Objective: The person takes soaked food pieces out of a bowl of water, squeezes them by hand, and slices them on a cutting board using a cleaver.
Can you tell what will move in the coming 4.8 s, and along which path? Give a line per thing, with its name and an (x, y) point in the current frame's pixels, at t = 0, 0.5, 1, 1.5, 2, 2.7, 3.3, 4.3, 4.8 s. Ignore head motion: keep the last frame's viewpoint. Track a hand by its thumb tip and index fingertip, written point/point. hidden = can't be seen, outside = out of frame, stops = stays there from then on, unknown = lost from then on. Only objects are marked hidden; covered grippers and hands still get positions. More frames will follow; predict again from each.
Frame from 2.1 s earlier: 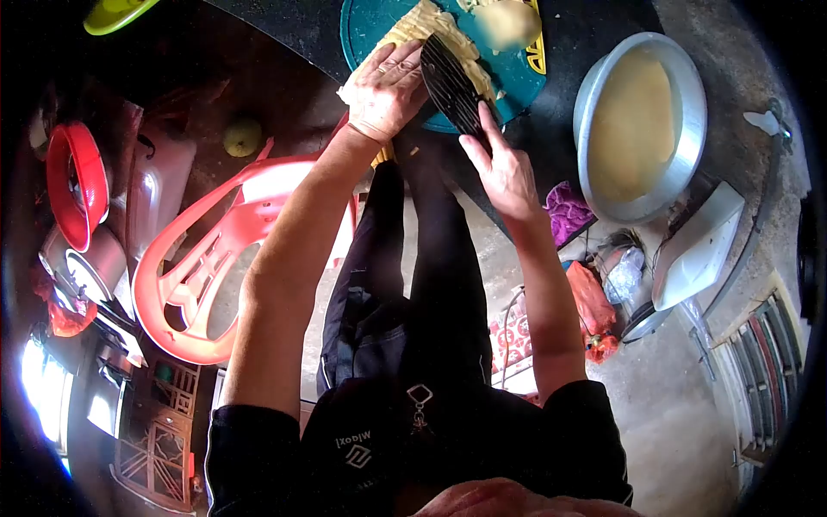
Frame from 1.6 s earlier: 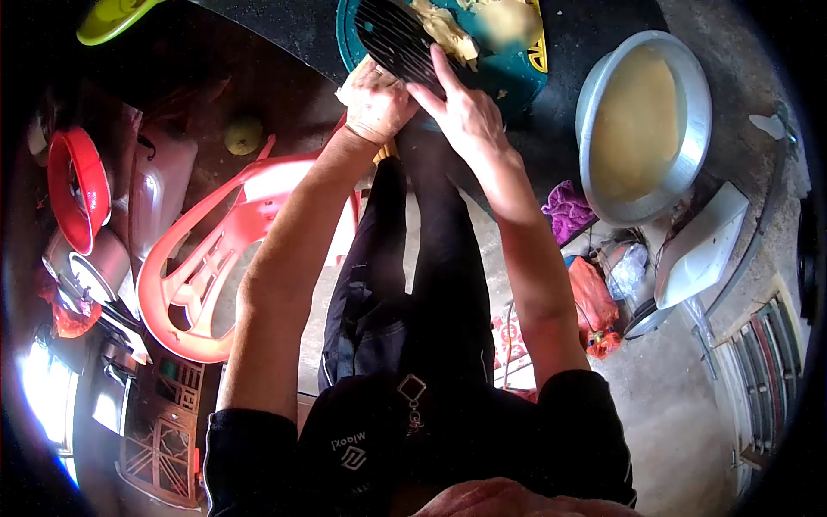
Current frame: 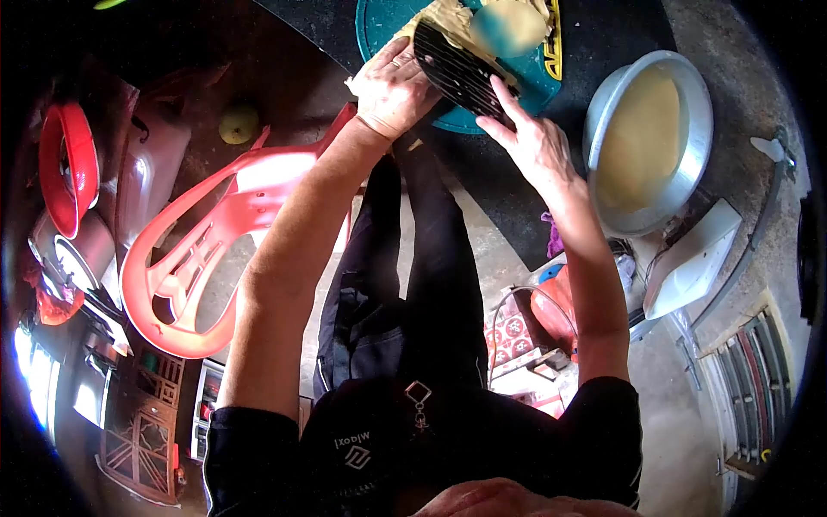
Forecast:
black ribbed cleaver: (459, 71) (465, 65) (445, 17) (414, 37) (412, 11) (413, 45) (412, 18) (457, 79) (473, 26)
pale yellow soaked food slab: (416, 43) (413, 43) (420, 44) (402, 55) (398, 58) (392, 63) (402, 61) (411, 45) (418, 50)
left hand: (437, 84)/(443, 61) (445, 81)/(445, 62) (443, 71)/(448, 54) (439, 82)/(432, 72) (439, 80)/(443, 60) (429, 93)/(428, 76) (436, 80)/(444, 62) (429, 92)/(439, 74) (441, 82)/(455, 68)
right hand: (480, 124)/(497, 77) (475, 114)/(497, 69) (485, 66)/(491, 55) (441, 85)/(454, 33) (444, 56)/(455, 15) (442, 93)/(456, 41) (453, 60)/(461, 23) (466, 136)/(490, 95) (495, 62)/(500, 37)

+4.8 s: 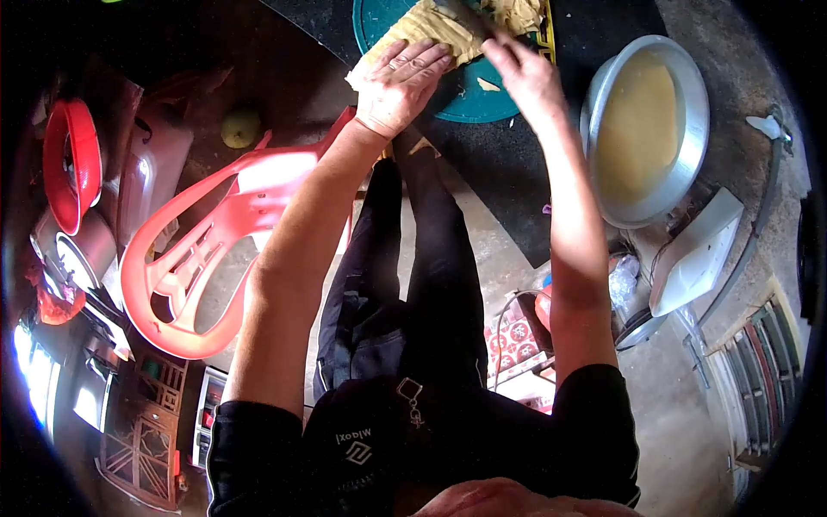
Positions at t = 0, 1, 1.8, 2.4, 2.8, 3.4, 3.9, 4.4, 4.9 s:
black ribbed cleaver: (465, 17) (442, 59) (464, 67) (454, 89) (407, 29) (456, 15) (400, 47) (402, 29) (448, 78)
pale yellow soaked food slab: (413, 41) (400, 42) (406, 37) (412, 36) (405, 43) (416, 35) (392, 57) (392, 55) (403, 44)
pile of pale yellow food slices: (518, 14) (518, 14) (518, 14) (518, 14) (518, 14) (514, 20) (499, 11) stops
left hand: (437, 73)/(450, 58) (426, 82)/(434, 66) (433, 73)/(443, 57) (422, 82)/(430, 65) (419, 80)/(420, 74) (433, 69)/(441, 59) (422, 83)/(424, 73) (428, 80)/(433, 66) (421, 84)/(425, 68)
right hand: (487, 49)/(493, 27) (453, 112)/(479, 71) (478, 117)/(492, 93) (459, 146)/(486, 105) (421, 81)/(448, 40) (463, 34)/(472, 28) (428, 89)/(446, 44) (431, 66)/(445, 25) (473, 131)/(486, 84)

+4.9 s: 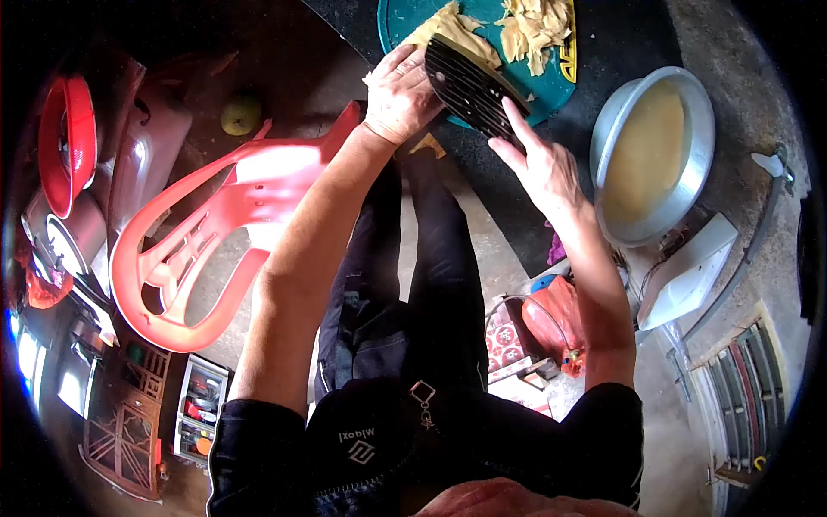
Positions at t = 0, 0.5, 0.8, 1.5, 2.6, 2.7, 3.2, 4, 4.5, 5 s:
black ribbed cleaver: (472, 88) (467, 69) (447, 22) (539, 54) (496, 68) (492, 59) (462, 11) (490, 65) (495, 58) (467, 52)
pale yellow soaked food slab: (429, 48) (417, 51) (426, 53) (371, 12) (454, 23) (452, 21) (448, 25) (458, 21) stops
pile of pale yellow food slices: (535, 30) (535, 30) (535, 30) (560, 33) (556, 13) stops
left hand: (443, 91)/(450, 75) (445, 85)/(447, 71) (446, 88)/(457, 68) (340, 9)/outside (465, 71)/(479, 50) (468, 70)/(481, 47) (474, 63)/(481, 44) (468, 74)/(485, 52) stops
right hand: (492, 145)/(509, 98) (483, 114)/(503, 69) (476, 58)/(482, 29) (550, 92)/(537, 93) (503, 124)/(526, 89) (495, 115)/(519, 79) (476, 57)/(500, 25) (498, 122)/(521, 85) (501, 113)/(524, 78) (488, 111)/(511, 73)

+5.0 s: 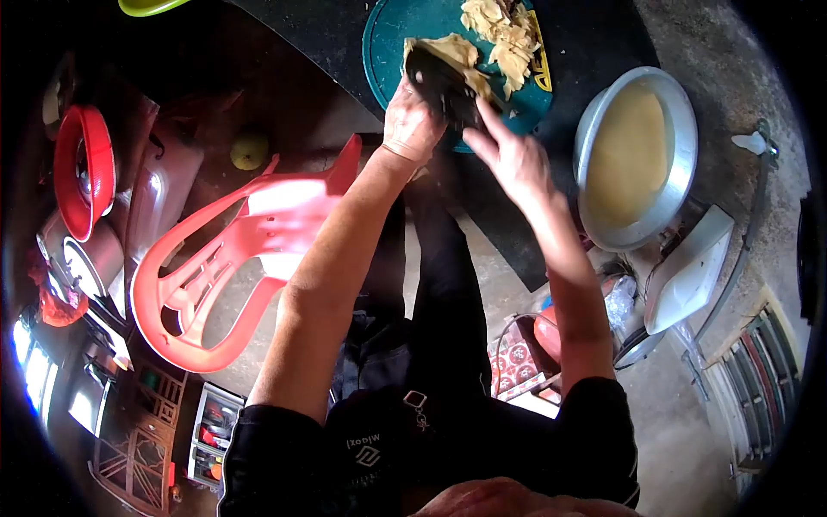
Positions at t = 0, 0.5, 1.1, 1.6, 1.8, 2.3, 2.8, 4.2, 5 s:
black ribbed cleaver: (443, 87) (440, 64) (430, 60) (439, 34) (454, 50) (416, 50) (426, 34) (443, 102) (430, 64)
pale yellow soaked food slab: (434, 57) (430, 61) (426, 62) (423, 62) (427, 62) (423, 63) (419, 64) (425, 64) (416, 75)
right hand: (466, 138)/(485, 100) (458, 114)/(476, 75) (447, 111)/(466, 73) (453, 64)/(466, 41) (480, 97)/(489, 70) (438, 94)/(456, 55) (443, 74)/(461, 41) (465, 149)/(482, 112) (448, 105)/(469, 69)

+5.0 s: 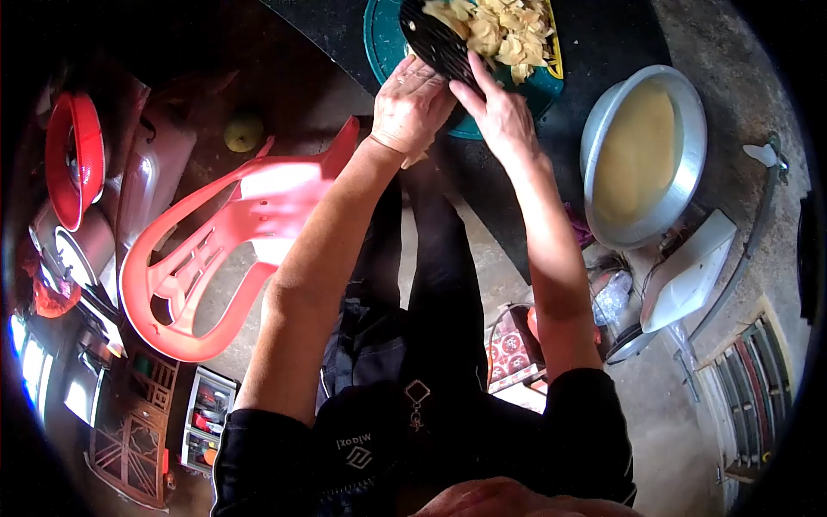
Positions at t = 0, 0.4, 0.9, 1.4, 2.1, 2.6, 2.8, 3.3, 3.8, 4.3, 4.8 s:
black ribbed cleaver: (437, 45) (458, 88) (428, 63) (459, 28) (422, 64) (422, 40) (467, 18) (414, 59) (410, 40) (460, 103) (477, 70)
pale yellow soaked food slab: (421, 56) (435, 47) (438, 49) (441, 54) (427, 49) (434, 50) (436, 50) (427, 58) stops
left hand: (453, 90)/(454, 68) (449, 96)/(453, 74) (447, 102)/(451, 77) (457, 101)/(455, 69) (438, 106)/(437, 89) (440, 97)/(443, 75) (441, 91)/(449, 70) (435, 110)/(435, 93) (440, 97)/(444, 75) (434, 110)/(441, 83) (440, 98)/(445, 78)
right hand: (454, 89)/(477, 53) (478, 147)/(496, 110) (443, 115)/(467, 72) (486, 57)/(486, 64) (446, 108)/(459, 61) (448, 82)/(464, 41) (476, 49)/(484, 43) (444, 102)/(454, 57) (440, 81)/(450, 39) (480, 160)/(494, 117) (490, 114)/(509, 83)

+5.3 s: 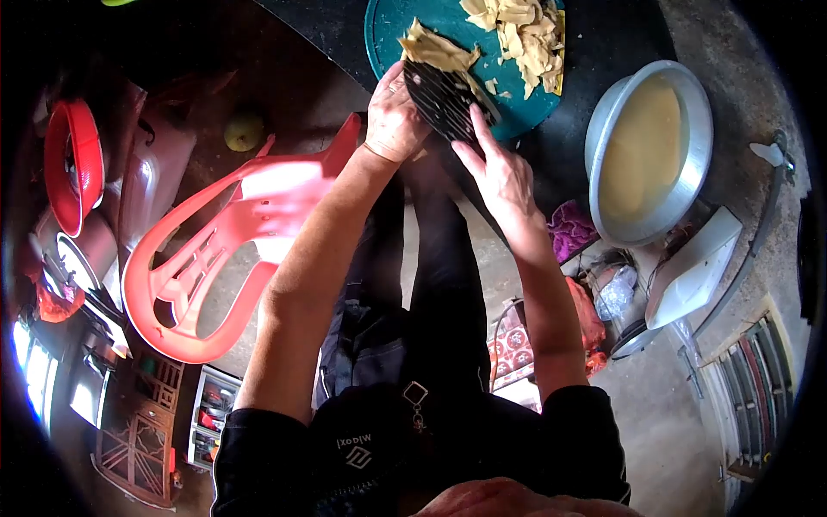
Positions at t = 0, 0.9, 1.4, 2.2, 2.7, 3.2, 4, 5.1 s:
black ribbed cleaver: (443, 101) (424, 66) (404, 43) (493, 57) (441, 53) (454, 80) (423, 34) (427, 51)
pale yellow soaked food slab: (425, 58) (421, 49) (433, 49) (455, 49) (442, 56) (450, 51) hidden hidden
left hand: (437, 104)/(444, 84) (431, 98)/(433, 81) (431, 102)/(431, 87) (455, 102)/(472, 74) (445, 102)/(449, 80) (443, 99)/(447, 80) (447, 95)/(448, 83) (437, 102)/(444, 92)
right hand: (455, 149)/(477, 107) (436, 115)/(460, 75) (422, 89)/(445, 58) (514, 120)/(525, 86) (461, 106)/(483, 63) (475, 134)/(493, 88) (456, 85)/(465, 45) (457, 105)/(471, 61)

